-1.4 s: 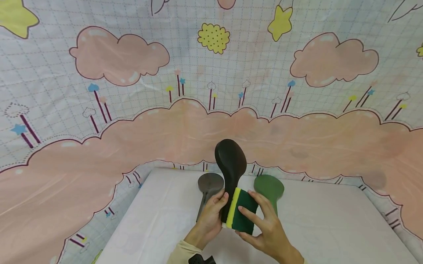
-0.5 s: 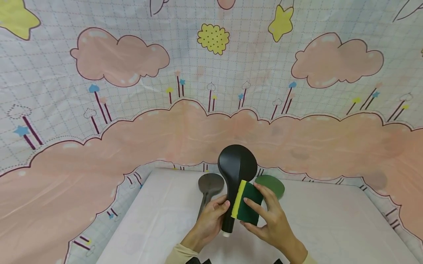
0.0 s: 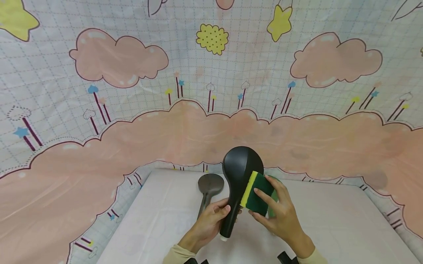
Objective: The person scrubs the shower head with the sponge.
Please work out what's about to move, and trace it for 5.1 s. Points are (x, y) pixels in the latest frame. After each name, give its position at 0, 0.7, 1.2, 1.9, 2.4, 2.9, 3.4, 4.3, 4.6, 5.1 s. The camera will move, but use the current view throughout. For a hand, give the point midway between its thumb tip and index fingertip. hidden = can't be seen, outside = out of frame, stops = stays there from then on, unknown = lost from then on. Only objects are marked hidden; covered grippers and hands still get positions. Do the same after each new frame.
black shower head: (238, 184) (235, 183) (232, 179) (230, 176) (233, 180) (238, 185) (238, 188) (239, 195) stops
green and yellow sponge: (257, 194) (252, 201) (244, 209) (243, 217) (266, 209) (281, 211) (283, 213) (283, 215) stops
left hand: (231, 203) (230, 198) (228, 194) (227, 191) (230, 192) (235, 194) (236, 195) (234, 200) stops
right hand: (248, 200) (242, 208) (235, 218) (234, 226) (257, 217) (269, 219) stops

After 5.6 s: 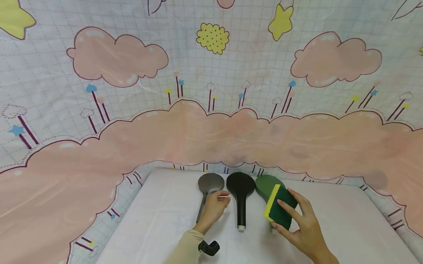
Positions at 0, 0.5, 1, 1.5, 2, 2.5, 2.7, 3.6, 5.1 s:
silver-grey shower head: (206, 191) (206, 191) (206, 191) (206, 191) (208, 197) (211, 196) (212, 195) (216, 183) (237, 177)
green and yellow sponge: (281, 206) (276, 201) (268, 202) (265, 203) (264, 203) (265, 204) (265, 204) (266, 199) (252, 187)
left hand: (225, 196) (211, 191) (199, 193) (200, 201) (201, 204) (205, 203) (205, 202) (209, 195) (226, 195)
right hand: (269, 213) (266, 208) (258, 208) (254, 209) (253, 209) (254, 210) (254, 209) (256, 204) (242, 193)

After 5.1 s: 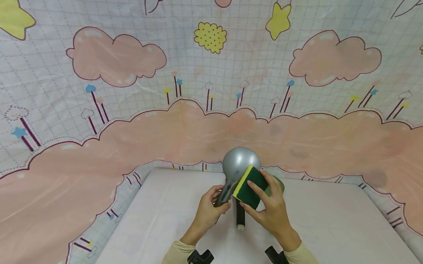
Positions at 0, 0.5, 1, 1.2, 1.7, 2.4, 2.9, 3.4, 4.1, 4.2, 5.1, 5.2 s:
silver-grey shower head: (233, 178) (232, 177) (232, 179) (233, 180) (234, 180) (236, 184) stops
green and yellow sponge: (251, 187) (255, 183) (257, 186) (255, 189) (255, 192) (266, 186) (263, 186) (257, 191) (265, 185) (267, 185) (258, 191) (258, 191)
left hand: (224, 195) (221, 195) (221, 197) (222, 197) (224, 197) (224, 202) (223, 203) (224, 203) (222, 207) stops
right hand: (241, 193) (245, 189) (248, 191) (245, 195) (246, 198) (257, 191) (254, 191) (248, 198) (257, 191) (257, 190) (249, 198) (250, 197)

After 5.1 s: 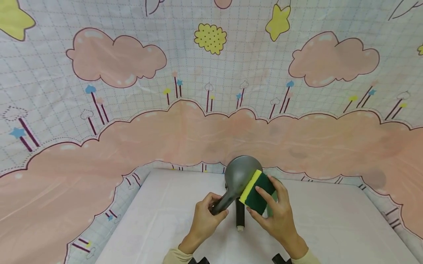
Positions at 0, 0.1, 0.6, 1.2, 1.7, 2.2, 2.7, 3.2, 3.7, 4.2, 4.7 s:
green and yellow sponge: (257, 191) (257, 191) (262, 186) (261, 186) (260, 187) (265, 184) (258, 188) (258, 188) (266, 185) (256, 187) (253, 190)
right hand: (248, 198) (249, 197) (254, 192) (253, 192) (251, 193) (257, 189) (250, 193) (250, 194) (256, 189) (248, 193) (245, 196)

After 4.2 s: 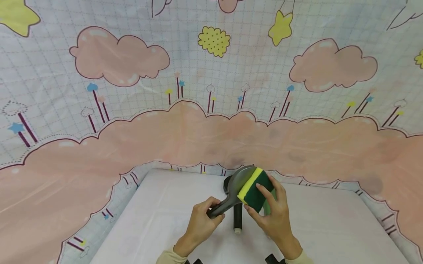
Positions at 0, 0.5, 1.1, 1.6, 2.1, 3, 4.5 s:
silver-grey shower head: (234, 194) (232, 193) (236, 196) (234, 196) (230, 202) (236, 186) (231, 182)
green and yellow sponge: (256, 189) (252, 192) (263, 185) (256, 188) (248, 191) (253, 189) (250, 192)
left hand: (219, 211) (219, 210) (220, 212) (220, 211) (222, 210) (226, 204) (223, 202)
right hand: (248, 195) (245, 198) (256, 190) (247, 194) (239, 198) (245, 197) (242, 198)

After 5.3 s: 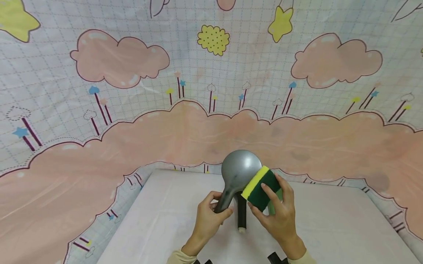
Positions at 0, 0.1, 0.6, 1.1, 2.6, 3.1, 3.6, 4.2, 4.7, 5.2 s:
silver-grey shower head: (233, 183) (233, 182) (234, 185) (234, 188) (235, 189) (234, 196) (235, 203) (237, 202) (238, 194) (238, 189)
green and yellow sponge: (260, 188) (261, 188) (257, 193) (253, 197) (268, 193) (273, 193) (276, 192) (276, 189) (271, 186) (267, 184)
left hand: (226, 203) (226, 203) (226, 202) (227, 202) (224, 206) (220, 212) (220, 218) (223, 217) (228, 207) (228, 202)
right hand: (252, 195) (252, 195) (249, 199) (245, 203) (261, 199) (269, 195) (276, 190) (274, 188) (265, 190) (259, 190)

